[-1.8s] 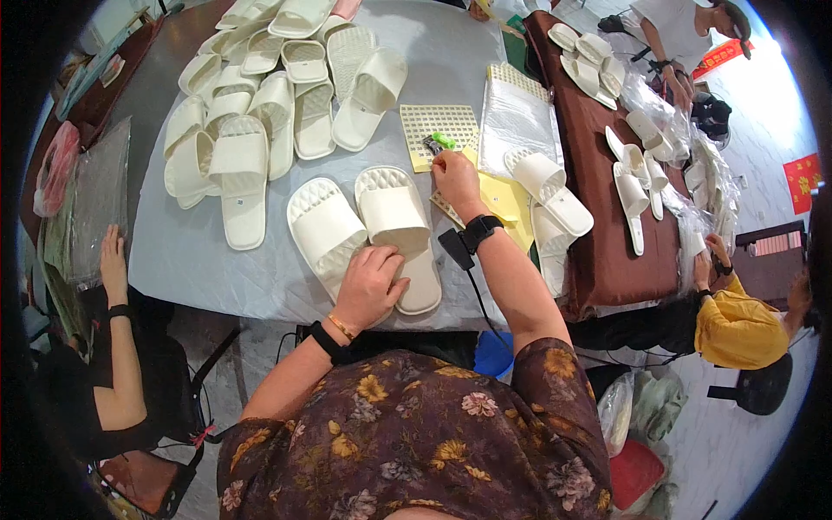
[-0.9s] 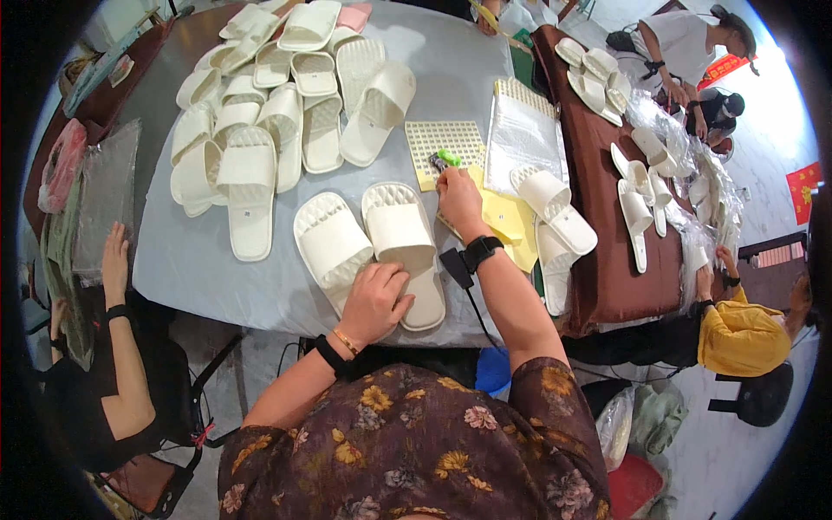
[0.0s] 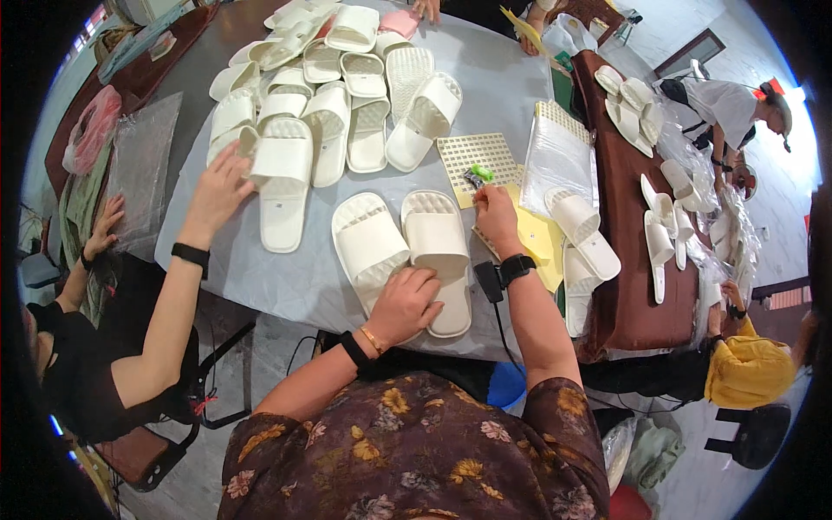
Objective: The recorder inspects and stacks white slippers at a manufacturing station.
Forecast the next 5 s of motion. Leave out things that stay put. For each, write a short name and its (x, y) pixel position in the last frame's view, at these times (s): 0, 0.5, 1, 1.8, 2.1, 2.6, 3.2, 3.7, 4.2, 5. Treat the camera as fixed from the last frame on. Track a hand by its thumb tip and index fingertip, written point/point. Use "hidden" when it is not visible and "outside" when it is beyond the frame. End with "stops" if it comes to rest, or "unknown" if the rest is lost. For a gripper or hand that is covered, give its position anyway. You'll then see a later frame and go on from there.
white slipper: (373, 251) (373, 251) (373, 251) (373, 251) (373, 251) (373, 251) (374, 251) (396, 203) (414, 253) (393, 259)
white slipper: (437, 257) (437, 257) (437, 257) (437, 257) (437, 257) (437, 257) (438, 259) (425, 268) (325, 233) (318, 236)
left hand: (436, 305)/(435, 284) (433, 304)/(432, 283) (435, 305)/(435, 283) (433, 304)/(433, 277) (434, 301)/(436, 280) (431, 303)/(439, 282) (418, 297)/(411, 268) (393, 275)/(388, 238) (324, 297)/(324, 265) (317, 289)/(323, 259)
right hand: (476, 200)/(476, 196) (473, 200)/(472, 196) (484, 208)/(486, 200) (446, 293)/(444, 282) (447, 292)/(445, 276) (460, 290)/(460, 277) (465, 287)/(465, 279) stops

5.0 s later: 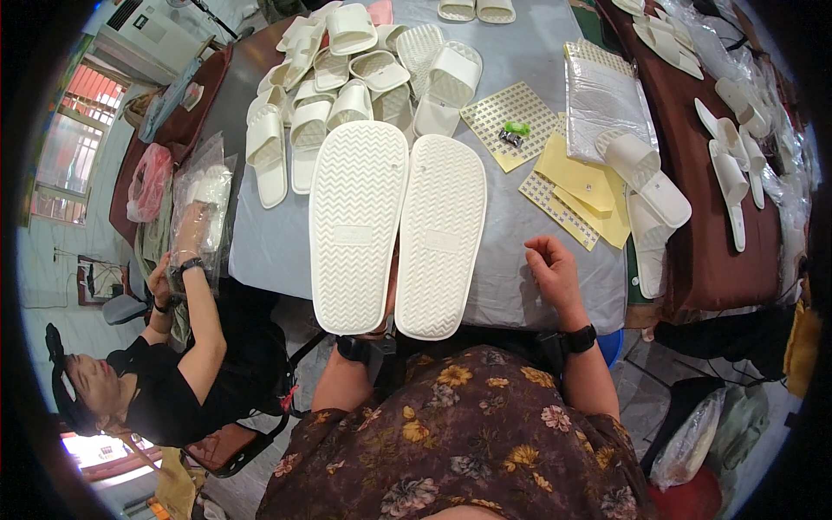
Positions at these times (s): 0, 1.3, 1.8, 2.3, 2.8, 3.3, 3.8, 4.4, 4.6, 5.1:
white slipper: (439, 234) (288, 109) (282, 127) stops
white slipper: (356, 224) (326, 108) (323, 114) stops
white slipper: (722, 134) (722, 134) (722, 134) (736, 170) (445, 218) (454, 223) stops
white slipper: (729, 190) (729, 190) (723, 183) (785, 165) (568, 160) (418, 245) (417, 240) (417, 239) (430, 237) (423, 235)
left hand: (372, 273)/(377, 244) (320, 148)/(312, 133) (354, 220)/(348, 200) (407, 241)/(406, 217) (428, 266)/(432, 230) (432, 269)/(432, 243) (423, 255)/(437, 242) stops
right hand: (528, 254)/(528, 250) (690, 223)/(691, 217) (717, 218)/(735, 216) (776, 224)/(773, 213) (615, 280)/(615, 267) (460, 304)/(454, 271) (454, 301)/(447, 291) (450, 300)/(447, 289) (449, 303)/(444, 293) (454, 288)/(450, 285)

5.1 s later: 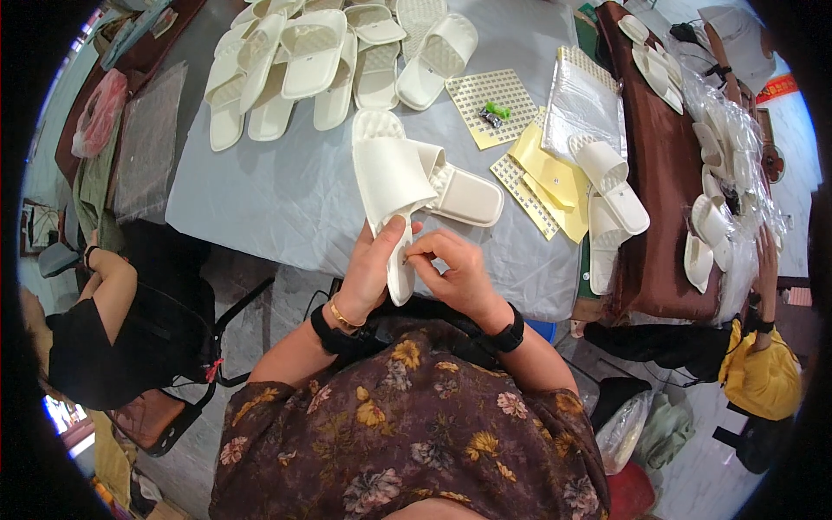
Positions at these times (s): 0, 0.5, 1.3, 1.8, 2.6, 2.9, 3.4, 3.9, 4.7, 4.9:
white slipper: (449, 187) (449, 187) (449, 187) (449, 187) (449, 187) (449, 187) (401, 145) (395, 226) (377, 236) (371, 239)
white slipper: (390, 198) (396, 199) (404, 207) (396, 204) (371, 212) (424, 197) (472, 196) (447, 210) (460, 220) (479, 190)
left hand: (389, 215)/(404, 204) (400, 220)/(405, 208) (400, 219)/(421, 214) (391, 216)/(415, 213) (364, 213)/(384, 204) (425, 212)/(434, 202) (434, 197)/(409, 151) (377, 218)/(391, 168) unknown
right hand: (417, 256)/(414, 253) (413, 263)/(416, 259) (419, 272)/(424, 268) (410, 270)/(407, 262) (472, 215)/(463, 220) (464, 243)/(449, 240) (521, 229)/(492, 227) (498, 238)/(514, 248) (478, 226)/(489, 228) (498, 209)/(514, 210)

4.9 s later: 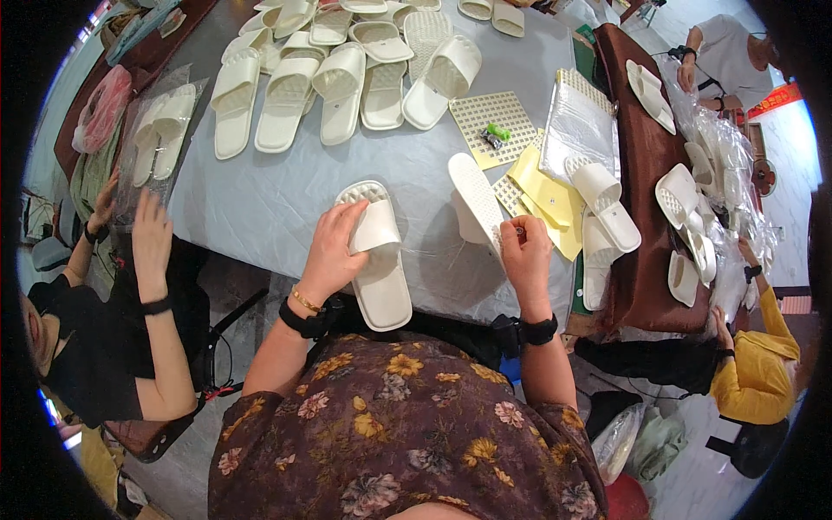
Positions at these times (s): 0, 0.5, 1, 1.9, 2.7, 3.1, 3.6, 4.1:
white slipper: (376, 253) (375, 252) (391, 242) (393, 233) (384, 207) stops
white slipper: (478, 208) (454, 225) (456, 221) (442, 217) stops
left hand: (358, 250)/(364, 203) (360, 247)/(363, 201) (375, 238)/(378, 192) (387, 234)/(387, 193) (438, 265)/(438, 255) (433, 271)/(440, 254) stops
right hand: (496, 227)/(511, 228) (455, 273)/(481, 239) (475, 231)/(483, 237) (493, 230)/(485, 220) (450, 261)/(452, 243) (469, 252)/(471, 251) (451, 249)/(460, 248) (461, 240)/(469, 239)

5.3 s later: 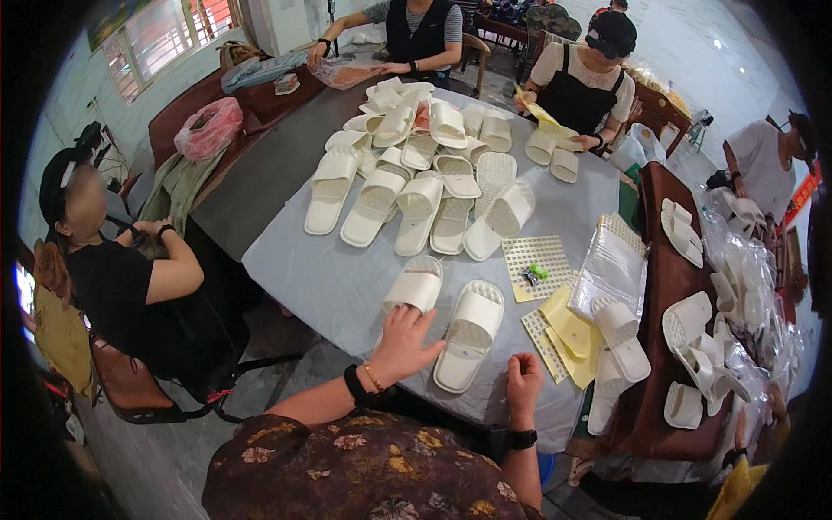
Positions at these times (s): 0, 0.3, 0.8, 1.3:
white slipper: (412, 296) (426, 306) (387, 252) (353, 160)
white slipper: (469, 334) (473, 332) (434, 275) (386, 190)
left hand: (441, 345)/(435, 314) (466, 357)/(457, 328) (438, 289)/(418, 267) (428, 308)/(427, 284)

